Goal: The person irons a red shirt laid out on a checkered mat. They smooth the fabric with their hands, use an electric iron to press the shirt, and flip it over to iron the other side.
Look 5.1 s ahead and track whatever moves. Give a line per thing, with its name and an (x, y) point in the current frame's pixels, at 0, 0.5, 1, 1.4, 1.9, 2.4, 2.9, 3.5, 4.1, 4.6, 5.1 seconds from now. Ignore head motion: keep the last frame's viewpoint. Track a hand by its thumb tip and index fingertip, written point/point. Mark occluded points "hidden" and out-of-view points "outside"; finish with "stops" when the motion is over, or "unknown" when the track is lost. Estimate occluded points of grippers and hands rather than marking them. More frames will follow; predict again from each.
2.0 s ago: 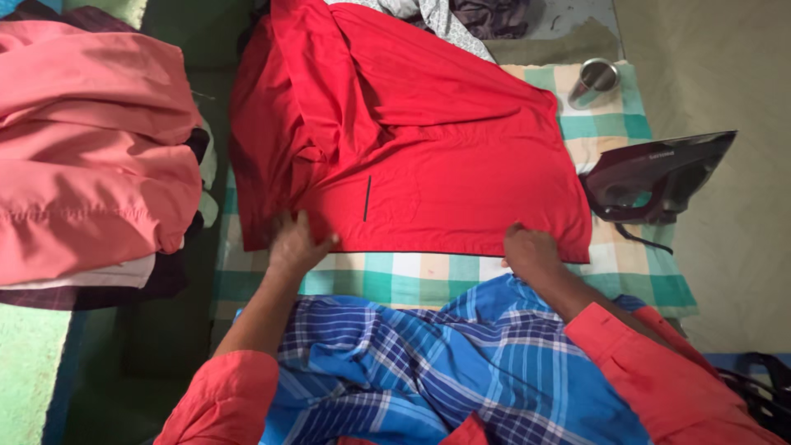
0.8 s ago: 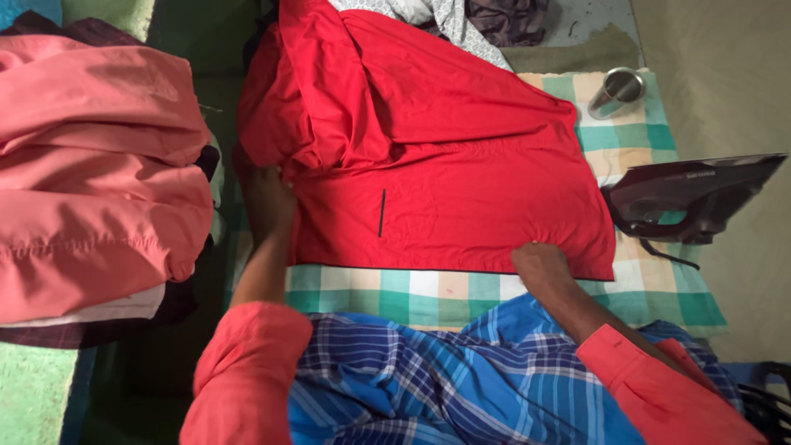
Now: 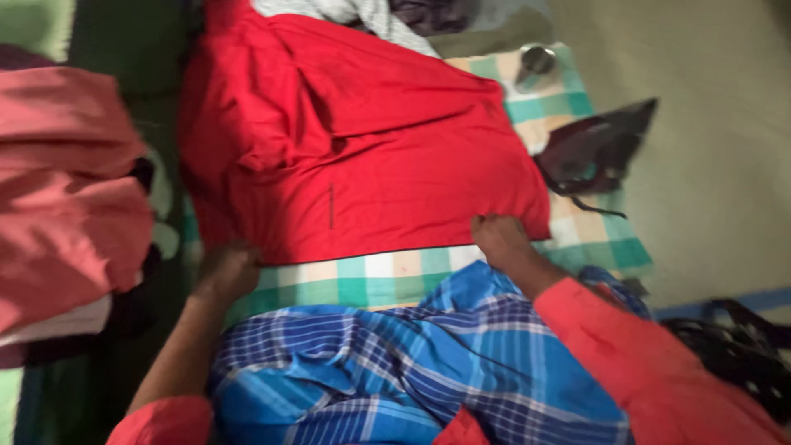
red shirt: (352, 155) (348, 150) (354, 145) (348, 143) (350, 151) (352, 149) (344, 144) (340, 144) stops
black electric iron: (593, 151) (593, 151) (593, 151) (593, 151) (593, 151) (593, 151) (593, 151) (593, 151) (584, 149) (557, 138) (522, 208)
left hand: (253, 268)/(256, 262) (324, 256)/(332, 249) (369, 216)/(362, 190) (367, 206)/(349, 174) (368, 210)/(368, 182) (367, 210)/(368, 181) (370, 212)/(345, 176) (367, 211)/(343, 178) (368, 213)/(350, 178) (422, 262)/(432, 235) (422, 259)/(434, 233)
right hand: (491, 240)/(482, 221) (527, 232)/(526, 230) (434, 231)/(432, 214) (426, 175)/(447, 150) (344, 148)/(342, 140) (342, 124)/(341, 121) (436, 154)/(452, 121) (482, 199)/(503, 168) (567, 195)/(586, 170) (550, 160)/(564, 149) (516, 201)/(533, 201)

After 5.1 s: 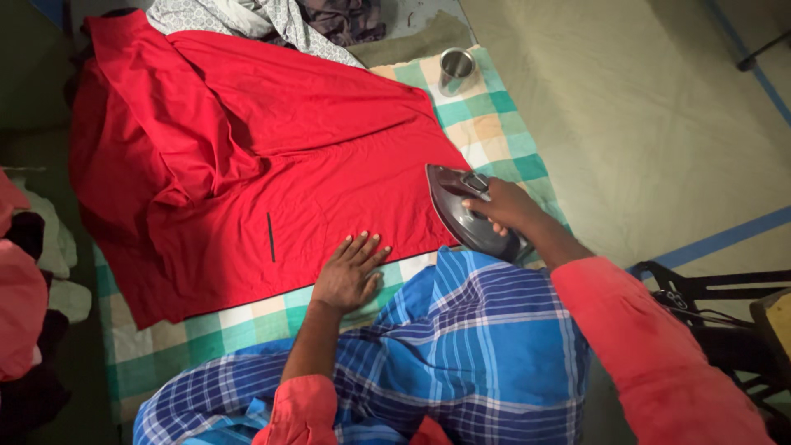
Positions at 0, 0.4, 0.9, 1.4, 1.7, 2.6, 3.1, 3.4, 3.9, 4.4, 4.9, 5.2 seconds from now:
red shirt: (272, 171) (272, 171) (272, 171) (274, 185) (273, 190) (262, 179) (262, 179) (262, 179) (262, 179) (262, 179) (244, 178) (244, 177)
black electric iron: (470, 213) (465, 185) (472, 193) (483, 176) (477, 164) (480, 214) (455, 252) (401, 259) (325, 280) (244, 305) (167, 328) (167, 325)
left hand: (380, 275)/(387, 246) (380, 275)/(387, 246) (384, 276)/(390, 247) (415, 136)/(434, 111) (430, 118)/(432, 116) (382, 248)/(368, 208) (325, 261)/(317, 225) (294, 275)/(281, 234) (214, 307)/(162, 267) (181, 315)/(139, 277) (142, 315)/(127, 308) (140, 315)/(129, 304)
right hand: (464, 204)/(480, 200) (458, 166)/(479, 170) (465, 179)/(482, 186) (469, 178)/(493, 181) (465, 171)/(490, 176) (467, 210)/(484, 198) (462, 261)/(458, 223) (413, 267)/(412, 230) (342, 282)/(348, 245) (265, 304)/(274, 268) (187, 328)/(199, 292) (188, 325)/(201, 288)

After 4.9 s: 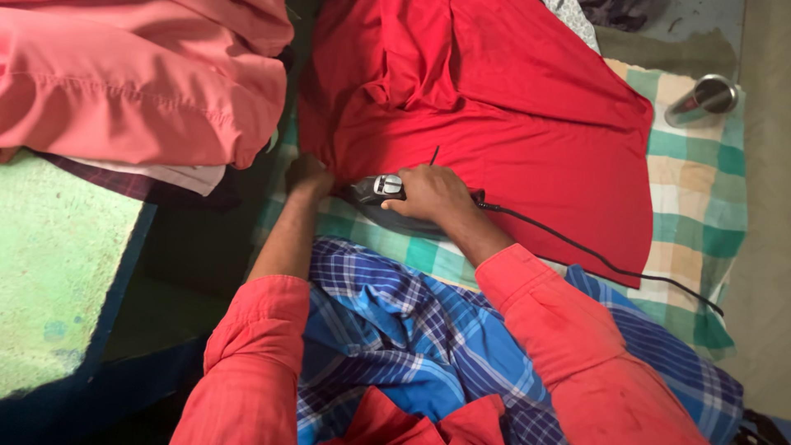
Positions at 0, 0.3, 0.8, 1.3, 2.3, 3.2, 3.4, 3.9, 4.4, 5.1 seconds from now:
black electric iron: (402, 200) (397, 197) (515, 212) (525, 200) (557, 162) (533, 137) (521, 137) (613, 158) (601, 185) (618, 245)
left hand: (325, 177)/(316, 165) (324, 177)/(320, 162) (407, 155)/(421, 133) (427, 139)/(437, 111) (445, 162)/(454, 131) (454, 90)/(456, 89) (453, 116)/(453, 102) (472, 172)/(463, 135) (472, 173)/(464, 135) (402, 196)/(394, 148)
right hand: (386, 209)/(406, 187) (384, 208)/(405, 185) (506, 210)/(528, 192) (518, 202)/(540, 186) (551, 161)/(568, 144) (521, 135)/(542, 121) (511, 138)/(523, 121) (611, 161)/(620, 143) (598, 198)/(608, 179) (622, 262)/(632, 237)

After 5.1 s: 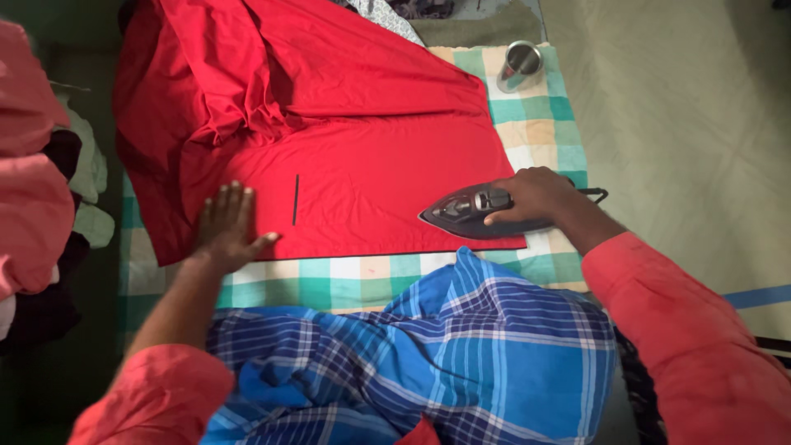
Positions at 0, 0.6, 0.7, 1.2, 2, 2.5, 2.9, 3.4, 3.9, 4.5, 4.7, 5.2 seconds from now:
red shirt: (311, 130) (311, 130) (311, 130) (311, 130) (309, 123) (301, 114) (301, 114) (308, 111) (310, 116) stops
black electric iron: (484, 210) (385, 205) (367, 206) (292, 213) (262, 225) (326, 155) (261, 154) (280, 143) (248, 162) (320, 167) (352, 186) (310, 216)
left hand: (276, 232)/(248, 187) (258, 239)/(219, 188) (260, 240)/(220, 188) (244, 261)/(193, 184) (178, 231)/(164, 218) (313, 286)/(309, 220) (311, 239)/(297, 208) (187, 162)/(173, 158) (171, 159)/(173, 153) (259, 213)/(221, 183) (263, 223)/(224, 186) (261, 245)/(221, 185)
right hand: (490, 227)/(496, 197) (379, 218)/(390, 184) (360, 219)/(372, 186) (280, 227)/(295, 196) (249, 237)/(262, 203) (306, 158)/(321, 127) (252, 167)/(259, 134) (265, 151)/(275, 122) (236, 174)/(248, 142) (308, 175)/(324, 147) (338, 198)/(352, 169) (295, 224)/(318, 197)

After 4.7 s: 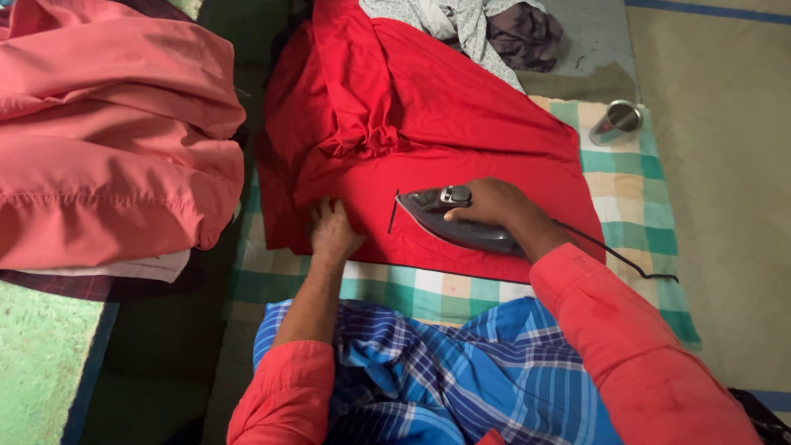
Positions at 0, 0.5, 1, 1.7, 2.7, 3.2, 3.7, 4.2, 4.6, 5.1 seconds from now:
black electric iron: (460, 215) (416, 235) (572, 244) (528, 256) (556, 261) (584, 209) (588, 256) (551, 275) (476, 258) (382, 243)
left hand: (363, 237)/(339, 199) (356, 256)/(334, 198) (360, 259)/(345, 199) (421, 254)/(399, 213) (410, 266)/(378, 211) (407, 267)/(378, 213) (406, 267)/(377, 212) (392, 270)/(375, 210) (329, 251)/(332, 202) (307, 204)/(310, 180)
right hand: (449, 223)/(459, 201) (406, 239)/(426, 220) (565, 232)/(596, 230) (524, 268)/(531, 240) (563, 274)/(571, 250) (577, 200)/(610, 195) (584, 262)/(595, 246) (554, 291)/(562, 264) (469, 271)/(483, 246) (365, 254)/(386, 234)

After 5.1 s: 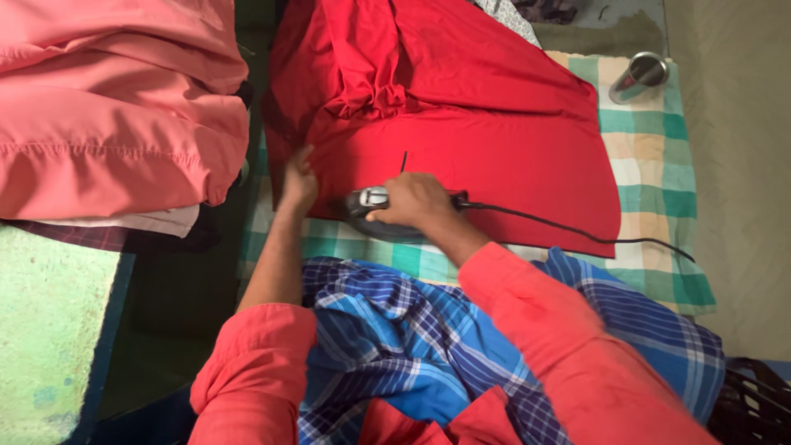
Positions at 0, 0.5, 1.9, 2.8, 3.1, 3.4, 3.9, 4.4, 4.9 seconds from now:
red shirt: (430, 121) (430, 121) (430, 121) (430, 121) (430, 121) (430, 121) (430, 121) (409, 125) (361, 150)
black electric iron: (389, 210) (382, 182) (741, 139) (695, 163) (695, 160) (706, 164) (706, 174) stops
left hand: (311, 172)/(314, 146) (327, 162)/(317, 156) (404, 226)/(371, 173) (403, 225)/(371, 171) (408, 224)/(378, 176) (406, 224)/(382, 179) (407, 224)/(408, 184) (447, 220)/(427, 180) (413, 200)/(405, 211)
right hand: (371, 221)/(393, 201) (366, 187)/(388, 165) (712, 148)/(720, 158) (654, 188)/(661, 191) (645, 189)/(654, 190) (649, 194)/(683, 188) (616, 213)/(636, 228) (508, 222)/(515, 204) (463, 269)/(462, 260)

